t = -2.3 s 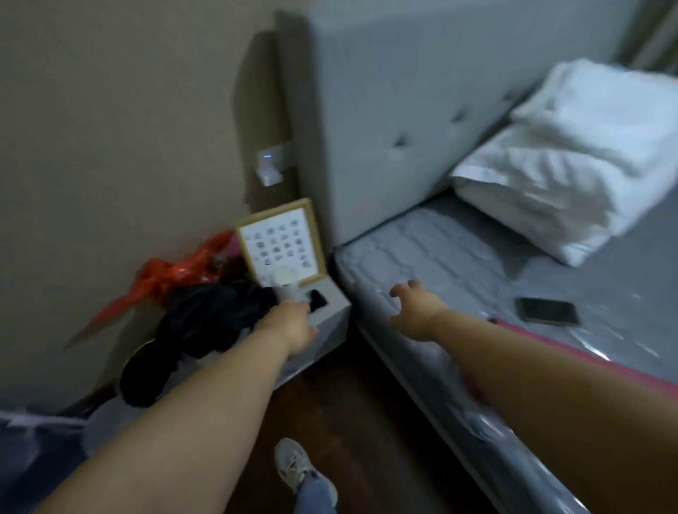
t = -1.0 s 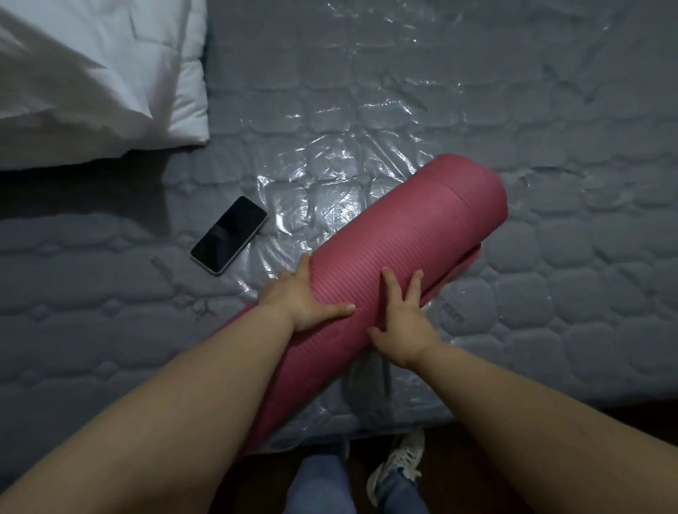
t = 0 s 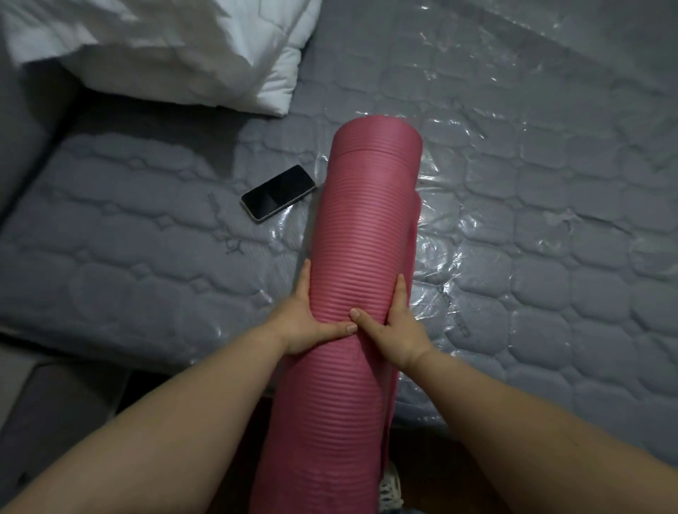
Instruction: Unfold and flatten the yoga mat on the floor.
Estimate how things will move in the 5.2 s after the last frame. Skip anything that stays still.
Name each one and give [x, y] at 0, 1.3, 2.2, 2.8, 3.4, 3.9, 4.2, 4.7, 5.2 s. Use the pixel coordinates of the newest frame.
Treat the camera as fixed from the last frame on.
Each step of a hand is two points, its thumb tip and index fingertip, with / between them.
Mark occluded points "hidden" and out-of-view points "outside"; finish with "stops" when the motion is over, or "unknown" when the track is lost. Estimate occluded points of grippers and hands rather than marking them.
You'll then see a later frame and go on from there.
pink ribbed yoga mat: [353, 302] outside outside outside outside outside outside outside outside
left hand: [362, 330]/[308, 254] outside outside outside outside outside outside outside outside
right hand: [350, 310]/[402, 269] outside outside outside outside outside outside outside outside

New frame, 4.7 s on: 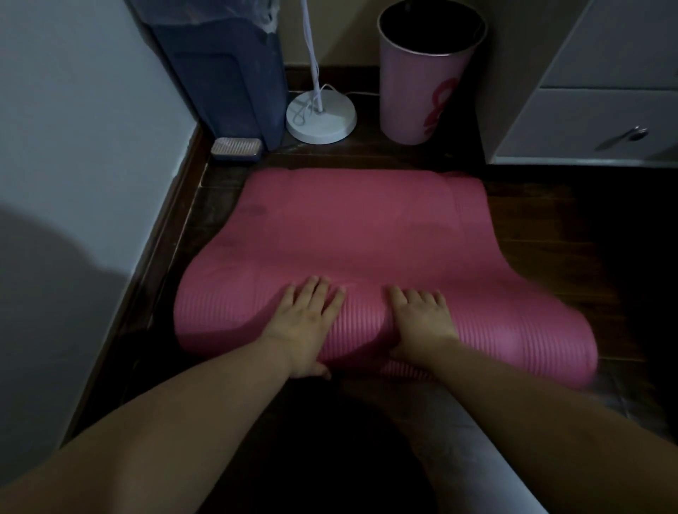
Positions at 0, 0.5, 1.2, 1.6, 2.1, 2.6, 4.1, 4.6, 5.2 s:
pink ribbed yoga mat: [371, 270] [363, 297] [377, 282] [376, 284] [379, 305] [372, 347] [355, 394] [353, 380] [349, 423]
left hand: [332, 367]/[342, 283] [335, 334]/[331, 309] [324, 319]/[318, 309] [307, 396]/[339, 321] [316, 426]/[325, 357] [314, 508]/[315, 401] outside/[312, 450] outside/[324, 451] outside
right hand: [385, 353]/[389, 283] [402, 355]/[394, 310] [378, 415]/[371, 321] [379, 409]/[376, 325] [400, 435]/[395, 358] [400, 469]/[383, 400] outside/[387, 441] outside/[370, 462] outside

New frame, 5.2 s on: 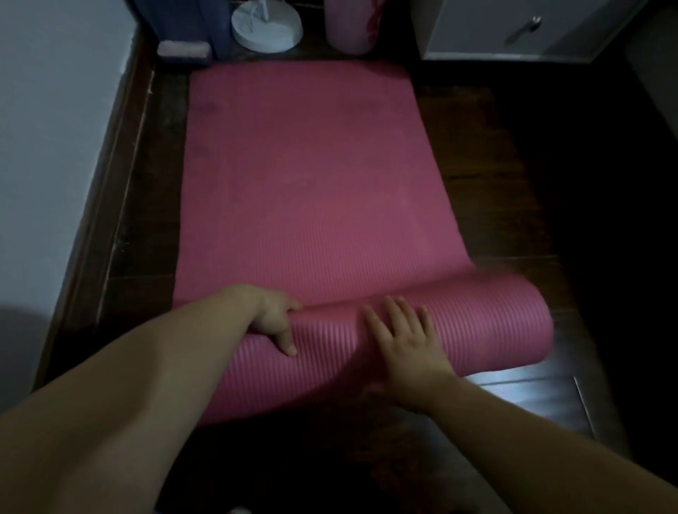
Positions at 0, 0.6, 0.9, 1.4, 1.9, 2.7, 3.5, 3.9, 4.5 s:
pink ribbed yoga mat: [323, 233] [337, 276] [339, 303] [334, 315] [328, 339] [342, 373] [369, 462] [369, 460] [356, 494]
left hand: [293, 355]/[304, 324] [310, 451]/[292, 364] [292, 478]/[302, 402] [304, 458]/[308, 393] outside/[304, 426] outside/[302, 493] outside outside outside
right hand: [363, 383]/[368, 302] [380, 409]/[355, 361] [376, 440]/[366, 358] [370, 479]/[360, 390] [365, 492]/[361, 418] outside/[382, 464] outside outside outside

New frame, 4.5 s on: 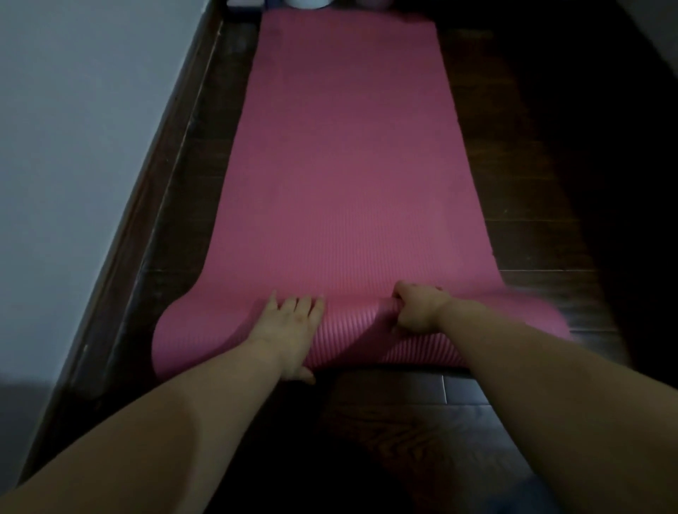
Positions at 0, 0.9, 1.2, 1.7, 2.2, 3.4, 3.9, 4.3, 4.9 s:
pink ribbed yoga mat: [350, 191] [357, 228] [350, 241] [346, 259] [338, 261] [332, 275] [335, 281] [334, 274] [318, 284]
left hand: [316, 372]/[323, 293] [309, 381]/[307, 325] [296, 459]/[297, 373] [310, 462]/[305, 402] [314, 481]/[304, 400] [292, 416]/[274, 373] [306, 456]/[289, 375] [281, 450]/[289, 381] [253, 460]/[251, 401]
right hand: [393, 330]/[396, 299] [400, 381]/[386, 340] [397, 387]/[387, 370] [397, 431]/[397, 385] [393, 430]/[390, 405] [377, 418]/[375, 357] [388, 420]/[392, 383] [384, 417]/[391, 358] [373, 426]/[367, 374]

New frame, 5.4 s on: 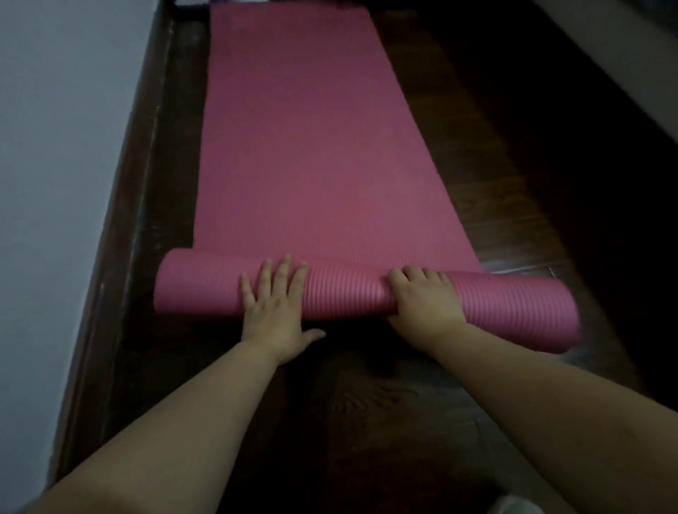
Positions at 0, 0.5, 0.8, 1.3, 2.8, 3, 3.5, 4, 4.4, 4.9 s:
pink ribbed yoga mat: [318, 170] [346, 225] [360, 262] [367, 293] [364, 305] [354, 303] [349, 303] [354, 308] [359, 320] [357, 321]
left hand: [326, 325]/[302, 258] [333, 424]/[325, 383] [327, 460]/[311, 422] outside/[314, 471] [311, 460]/[308, 436] [304, 442]/[298, 419] [335, 495]/[317, 417] [312, 468]/[296, 424] [341, 489]/[329, 448] [295, 480]/[283, 419]
right hand: [385, 311]/[388, 275] [412, 438]/[411, 388] [406, 460]/[389, 412] [404, 440]/[386, 407] [428, 495]/[427, 425] [430, 473]/[427, 400] [419, 444]/[431, 428] outside/[400, 423] [434, 491]/[445, 445] [413, 509]/[411, 417]

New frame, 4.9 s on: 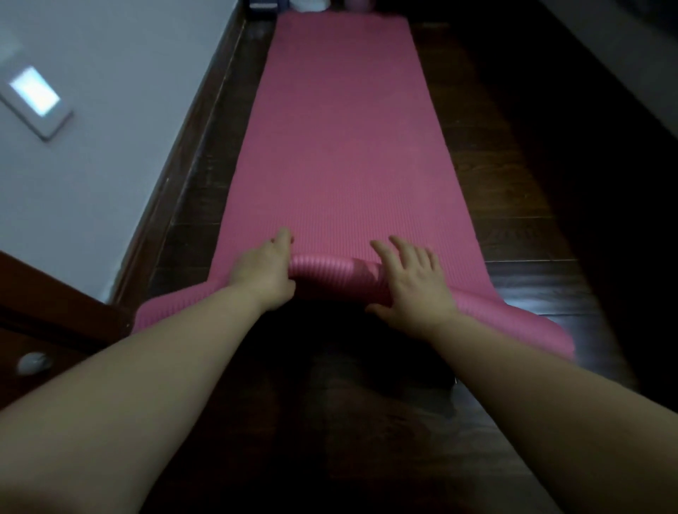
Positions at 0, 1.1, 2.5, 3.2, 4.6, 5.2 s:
pink ribbed yoga mat: [344, 154] [326, 203] [364, 311] [361, 377] [365, 482] [363, 511]
left hand: [287, 280]/[286, 237] [283, 378]/[299, 343] outside/[286, 471] outside outside outside
right hand: [370, 304]/[376, 237] [353, 418]/[346, 338] outside/[447, 465] outside outside outside

